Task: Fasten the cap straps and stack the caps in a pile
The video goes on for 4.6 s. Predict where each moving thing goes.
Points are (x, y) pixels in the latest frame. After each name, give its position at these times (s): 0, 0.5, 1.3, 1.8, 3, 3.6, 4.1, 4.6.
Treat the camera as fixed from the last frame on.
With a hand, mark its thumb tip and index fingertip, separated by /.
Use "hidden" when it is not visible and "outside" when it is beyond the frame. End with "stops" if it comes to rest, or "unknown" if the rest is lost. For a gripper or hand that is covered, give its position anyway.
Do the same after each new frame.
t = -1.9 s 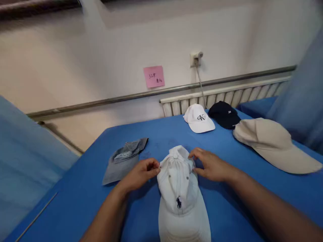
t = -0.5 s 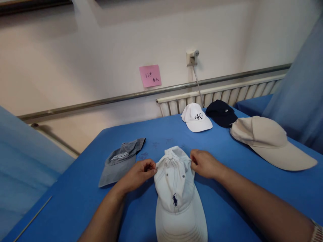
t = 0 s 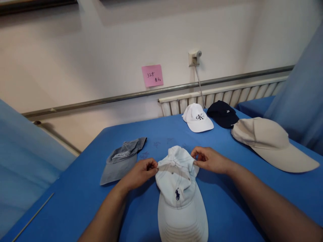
white cap with navy polo logo: (180, 192) (179, 189) (179, 191) (201, 174) (228, 144) (230, 147) stops
left hand: (159, 170)/(157, 172) (155, 165)/(153, 167) (174, 157)/(177, 156) (204, 138)/(204, 137) (225, 118)/(225, 117) (209, 138)/(213, 133) (138, 151)/(135, 145) (136, 152)/(136, 149)
right hand: (195, 164)/(192, 161) (198, 155)/(198, 158) (195, 156)/(195, 159) (224, 141)/(221, 140) (268, 146)/(265, 144) (253, 151)/(250, 149) (189, 163)/(184, 162) (180, 179)/(176, 181)

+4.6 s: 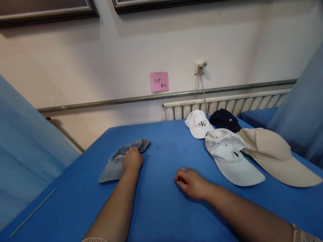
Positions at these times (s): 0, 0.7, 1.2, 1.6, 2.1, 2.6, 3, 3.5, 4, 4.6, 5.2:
white cap with navy polo logo: (231, 156) (231, 156) (231, 156) (232, 157) (238, 163) stops
gray cap with white lettering: (122, 159) (161, 156) (162, 155) (161, 156) (162, 155) (162, 156) (163, 157) (160, 157) (158, 158) (167, 168) (173, 169)
left hand: (139, 153)/(139, 150) (168, 166)/(172, 169) (168, 164)/(172, 165) (168, 164)/(172, 165) (167, 164)/(172, 165) (168, 163)/(173, 163) (161, 154)/(161, 151) (153, 151)/(152, 146) (166, 158)/(168, 154) (165, 155)/(169, 154) (167, 156)/(171, 154)
right hand: (181, 183)/(176, 185) (186, 162)/(184, 161) (257, 187)/(262, 181) (252, 177)/(256, 168) (263, 187)/(265, 179) (238, 198)/(241, 185) (182, 159)/(182, 155) (174, 175)/(175, 177) (172, 175)/(173, 180) (184, 158)/(181, 157) (188, 154)/(187, 152)

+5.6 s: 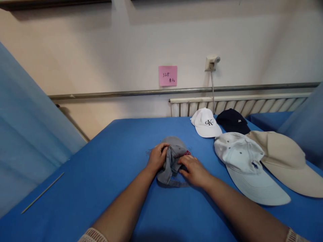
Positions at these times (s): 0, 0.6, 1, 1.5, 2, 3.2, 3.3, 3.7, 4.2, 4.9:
gray cap with white lettering: (173, 159) (174, 161) (177, 167) (175, 161) (178, 154) (176, 150) stops
left hand: (167, 148)/(169, 145) (167, 149)/(169, 147) (167, 149)/(170, 146) (170, 152)/(174, 149) (176, 168)/(183, 161) (175, 165)/(180, 165) (176, 164)/(181, 163) (182, 163)/(184, 159) (181, 160)/(179, 156) (181, 165)/(182, 162)
right hand: (181, 172)/(177, 166) (192, 150)/(191, 155) (189, 151)/(188, 157) (178, 167)/(175, 156) (189, 151)/(186, 152) (183, 165)/(181, 167) (184, 161)/(184, 162) (183, 158)/(184, 158) (182, 167)/(178, 160) (184, 164)/(182, 162)

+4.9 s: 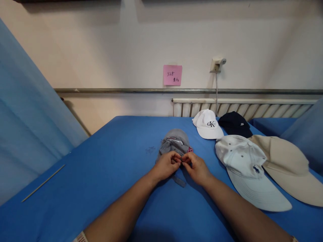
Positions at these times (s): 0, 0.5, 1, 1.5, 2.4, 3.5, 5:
left hand: (181, 164)/(182, 161) (178, 165)/(182, 162) (177, 164)/(182, 159) (179, 162)/(178, 155) (161, 147)/(161, 144) (179, 160)/(179, 159) (181, 164)/(184, 159)

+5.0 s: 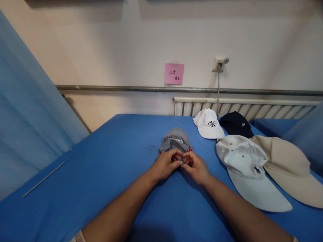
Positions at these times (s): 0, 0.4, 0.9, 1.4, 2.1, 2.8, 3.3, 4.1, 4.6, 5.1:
left hand: (182, 163)/(185, 158) (180, 163)/(183, 160) (182, 166)/(185, 162) (181, 163)/(182, 161) (179, 162)/(182, 157) (181, 158)/(180, 155) (183, 159)/(180, 155) (182, 155)/(181, 155) (182, 154)/(180, 157) (184, 159)/(183, 159)
right hand: (180, 165)/(182, 159) (183, 162)/(183, 160) (182, 161)/(183, 163) (187, 155)/(188, 159) (189, 152)/(190, 157) (185, 156)/(184, 150) (182, 161)/(181, 156) (184, 158)/(183, 155) stops

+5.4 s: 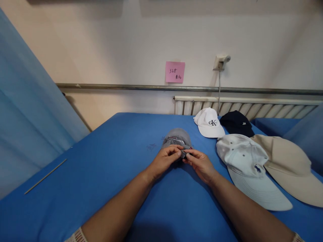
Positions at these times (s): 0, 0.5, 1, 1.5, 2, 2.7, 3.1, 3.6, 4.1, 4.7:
left hand: (182, 153)/(181, 160) (180, 157)/(178, 160) (180, 158)/(177, 162) (181, 158)/(179, 162) (186, 158)/(185, 153) (186, 157)/(183, 154) (184, 158)/(182, 157) (184, 163)/(185, 161) stops
right hand: (187, 156)/(184, 152) (185, 159)/(182, 154) (182, 161)/(181, 155) (182, 162)/(182, 156) (185, 158)/(185, 153) (185, 159)/(187, 156) (185, 157)/(184, 158) (183, 160)/(186, 163) (185, 157)/(187, 161) (187, 154)/(189, 160)

